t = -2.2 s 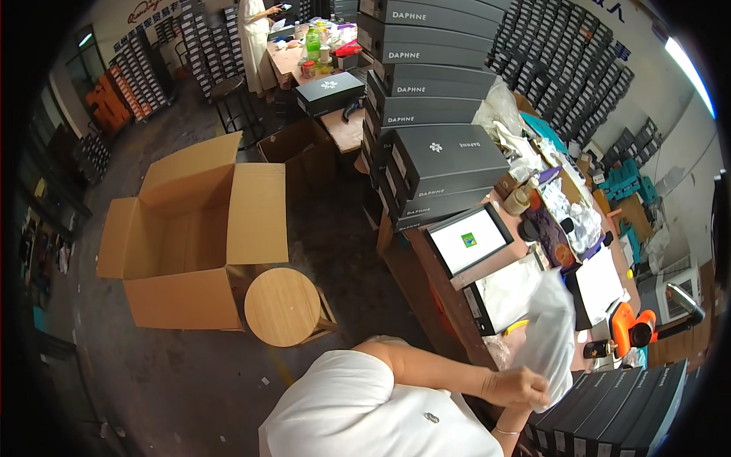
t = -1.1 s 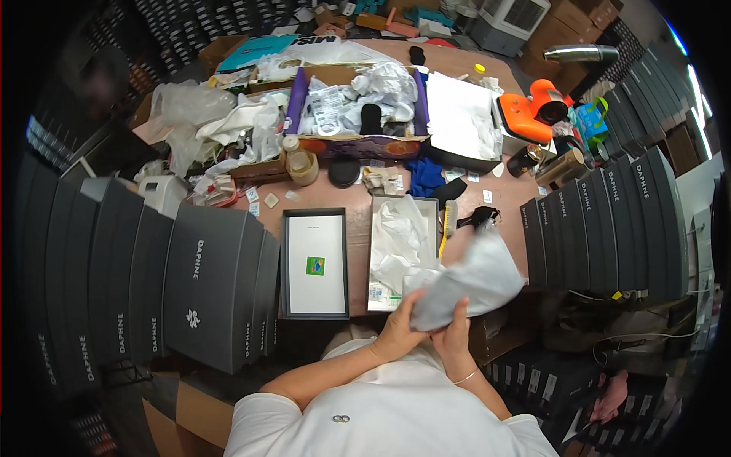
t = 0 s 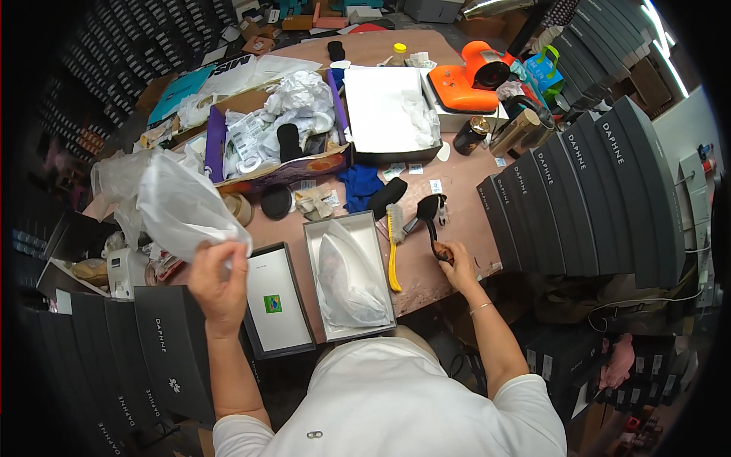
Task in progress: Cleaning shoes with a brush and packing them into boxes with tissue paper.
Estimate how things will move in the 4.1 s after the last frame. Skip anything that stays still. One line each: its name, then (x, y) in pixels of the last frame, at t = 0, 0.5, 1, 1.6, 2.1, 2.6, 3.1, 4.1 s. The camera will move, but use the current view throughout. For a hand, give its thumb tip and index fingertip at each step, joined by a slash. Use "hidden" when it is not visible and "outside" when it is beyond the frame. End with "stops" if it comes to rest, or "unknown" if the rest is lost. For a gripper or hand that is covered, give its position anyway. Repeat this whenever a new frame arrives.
white shoe dust bag: (185, 209) (288, 240) (282, 247) (255, 261) (277, 248) (370, 253) (283, 278) (353, 258)
brown patterned high-heeled shoe: (435, 228) (435, 249) (431, 243) (339, 297) (354, 288) hidden hidden hidden
left hand: (236, 250)/(233, 250) (313, 271)/(310, 269) (289, 274)/(295, 260) (277, 304)/(285, 269) (303, 312)/(312, 273) (376, 346)/(396, 329) (285, 307)/(284, 290) (338, 291)/(337, 274)
right hand: (442, 264)/(444, 246) (467, 256)/(464, 244) (411, 279)/(424, 259) (383, 311)/(358, 299) (397, 290)/(369, 282) (390, 281)/(377, 264) (313, 348)/(297, 330) (353, 267)/(365, 245)

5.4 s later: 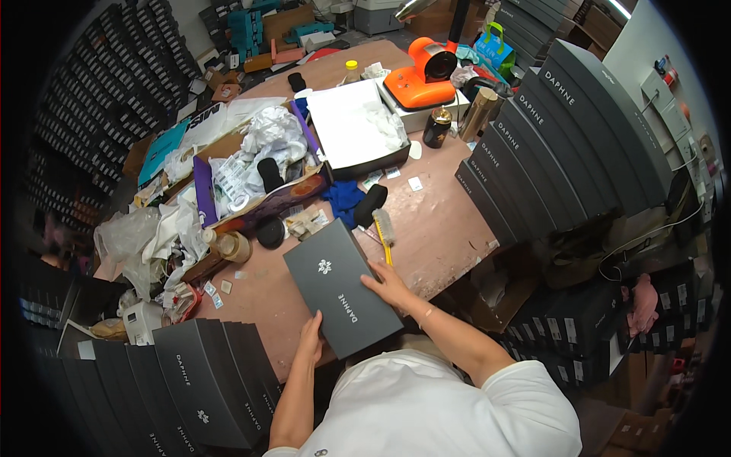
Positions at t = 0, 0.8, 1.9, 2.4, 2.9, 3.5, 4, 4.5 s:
grey shoebox base: (352, 299) (440, 234) stops
grey DAPHNE shoebox lid: (342, 288) (468, 219) stops
grey DAPHNE shoebox lid: (192, 386) (199, 385) (274, 344) stops
white shoe dust bag: hidden hidden (330, 287) (340, 294) (344, 317) (290, 300) (331, 327) (232, 309)
brown patterned high-heeled shoe: hidden hidden hidden hidden hidden (288, 257) (307, 318) (333, 294)
left hand: (319, 309)/(330, 309) (182, 395)/(178, 405) (236, 337)/(233, 330) (341, 280)/(341, 270) (290, 305)/(273, 289) (246, 314)/(261, 298) (287, 336)/(287, 319) (299, 337)/(302, 312)
right hand: (367, 277)/(375, 258) (301, 361)/(284, 341) (338, 328)/(333, 304) (355, 332)/(347, 311) (346, 324)/(342, 316) (311, 377)/(306, 370) (370, 300)/(362, 284) (379, 307)/(375, 291)

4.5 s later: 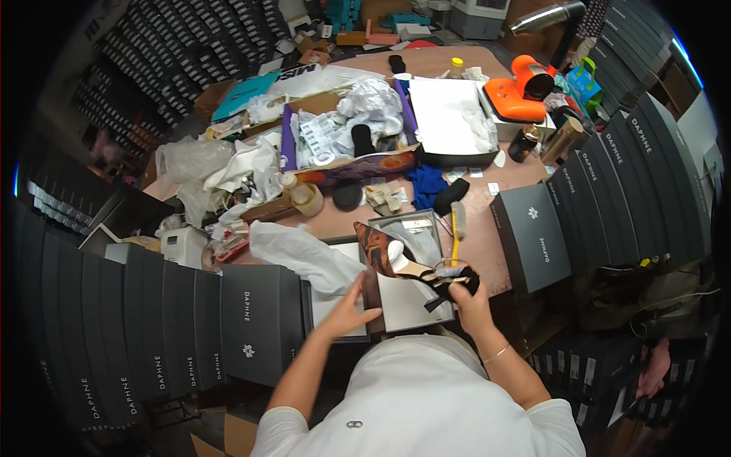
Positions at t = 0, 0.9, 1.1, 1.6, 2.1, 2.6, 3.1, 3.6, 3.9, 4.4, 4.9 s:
brown patterned high-heeled shoe: (409, 265) (372, 311) (360, 308) (370, 303) (374, 316) (390, 317) (394, 324) (354, 306) (380, 321) (380, 311) (388, 312)
white oval foam insert: hidden hidden (372, 298) (417, 284) (417, 284) (417, 284) (417, 284) (417, 284) (413, 279) (413, 273) (382, 305)
left hand: (358, 299)/(364, 277) (338, 294)/(368, 287) (332, 297)/(361, 294) (347, 293)/(369, 285) (341, 270)/(350, 269) (360, 266)/(370, 263) (363, 269)/(372, 273) (329, 288)/(364, 286) (353, 304)/(385, 303) (354, 299)/(382, 296) (360, 300)/(385, 292)
right hand: (450, 288)/(449, 273) (375, 304)/(375, 297) (394, 300)/(392, 295) (342, 291)/(360, 298) (339, 302)/(359, 312) (392, 315)/(386, 303) (360, 291)/(366, 284) (404, 301)/(402, 287) (420, 290)/(420, 275) (415, 288)/(415, 278) (396, 301)/(395, 297)

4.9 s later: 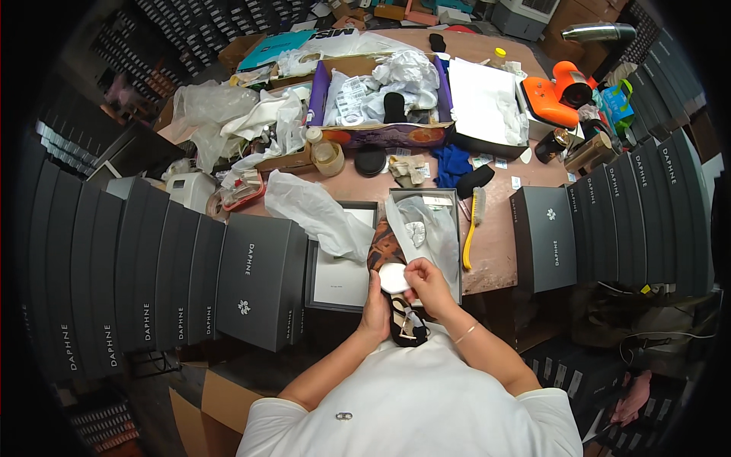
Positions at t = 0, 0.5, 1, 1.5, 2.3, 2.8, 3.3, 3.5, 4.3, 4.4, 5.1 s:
brown patterned high-heeled shoe: (394, 286) (387, 276) (395, 282) (387, 260) (355, 224) (355, 217) stops
white shoe dust bag: (434, 232) (434, 232) (434, 232) (434, 232) (434, 232) (429, 245) (452, 233) (412, 224) (368, 219) (379, 240) (449, 269)
brown patterned high-heeled shoe: hidden hidden hidden hidden hidden hidden hidden hidden hidden (353, 199) (518, 253)
crumpled tissue paper wad: (415, 233) (414, 238) (414, 243) (412, 246) (347, 227) stops
white oval foam insert: (393, 278) (384, 272) (384, 262) (383, 251) hidden hidden hidden hidden hidden hidden hidden
white tissue paper sheet: (400, 234) (400, 234) (388, 232) (371, 213) (402, 264) (401, 242) hidden hidden hidden hidden hidden
left hand: (369, 269)/(396, 265) (389, 279)/(392, 275) (381, 255)/(395, 256) (377, 252)/(391, 251) (382, 264)/(376, 244) (418, 293)/(415, 282) (426, 263)/(432, 260) (405, 256)/(423, 252) (363, 260)/(390, 256) (370, 267)/(391, 262) (350, 252)/(360, 244)
right hand: (406, 276)/(405, 272) (419, 236)/(419, 226) (418, 258)/(419, 240) (417, 256)/(415, 237) (412, 285)/(414, 268) (431, 242)/(435, 212) (462, 231)/(457, 221) (439, 240)/(443, 222) (396, 281)/(400, 274) (416, 301)/(416, 292) (518, 266)/(497, 259)

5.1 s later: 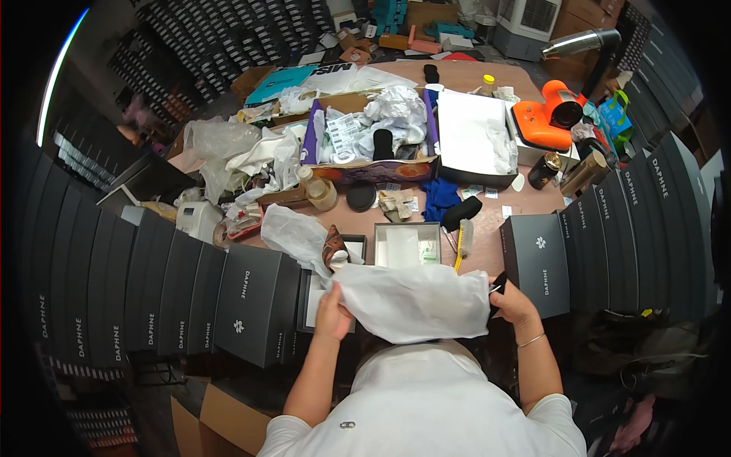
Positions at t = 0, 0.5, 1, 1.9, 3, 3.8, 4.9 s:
white shoe dust bag: (411, 302) (398, 292) (386, 283) stops
brown patterned high-heeled shoe: (495, 286) (419, 271) (363, 290) (360, 282) (375, 319) (367, 296) (377, 303)
crumpled tissue paper wad: hidden (414, 256) (397, 262) (395, 249) stops
white oval foam insert: hidden hidden (358, 275) hidden (422, 249) (422, 235) (373, 295)
left hand: (334, 282)/(345, 275) (400, 270)/(424, 271) (342, 279)/(370, 280) (330, 274)/(361, 273) (343, 261)/(364, 268) (342, 285)/(370, 283) (376, 303)/(384, 302)
right hand: (491, 298)/(475, 291) (425, 327)/(434, 306) (405, 279)/(406, 264) (371, 292)/(373, 269) (337, 305)/(352, 293) (418, 246)/(416, 236) (429, 268)/(426, 255)

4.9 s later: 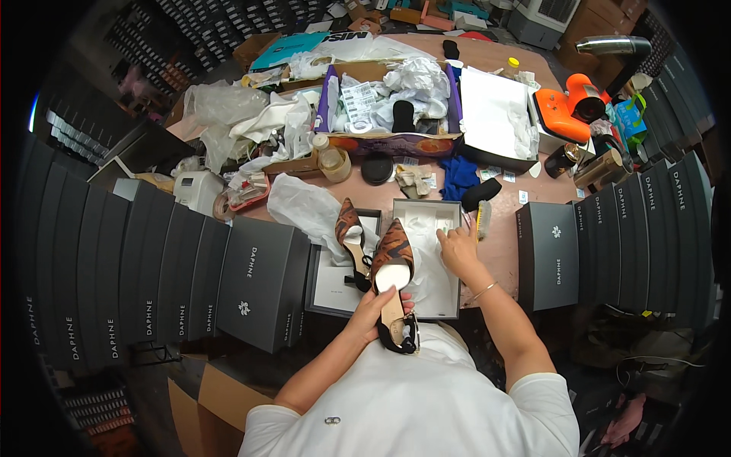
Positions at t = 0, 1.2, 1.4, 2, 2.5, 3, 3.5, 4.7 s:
brown patterned high-heeled shoe: (353, 242) (353, 242) (353, 242) (362, 234) (357, 233) (361, 257) (389, 251) (409, 264)
brown patterned high-heeled shoe: (393, 286) (406, 279) (406, 280) (423, 270) (419, 268) (420, 247) (426, 255) (433, 255)
crumpled tissue paper wad: (423, 234) (403, 258) (402, 259) (428, 252) (421, 254) hidden hidden hidden
black cleaning sponge: (481, 194) (481, 194) (481, 194) (481, 194) (481, 194) (481, 194) (481, 194) (449, 248)
left hand: (393, 286)/(400, 285) (394, 263)/(413, 275) (392, 264)/(413, 274) (358, 255)/(362, 242) (353, 266)/(370, 250) (386, 266)/(392, 264) (375, 266)/(382, 268) (396, 295)/(393, 291)
right hand: (442, 249)/(440, 235) (409, 275)/(411, 270) (412, 272)/(416, 267) (423, 258)/(433, 219) (426, 285)/(409, 274) (415, 273)/(418, 274) (424, 267)/(430, 267) (448, 271)/(434, 254)

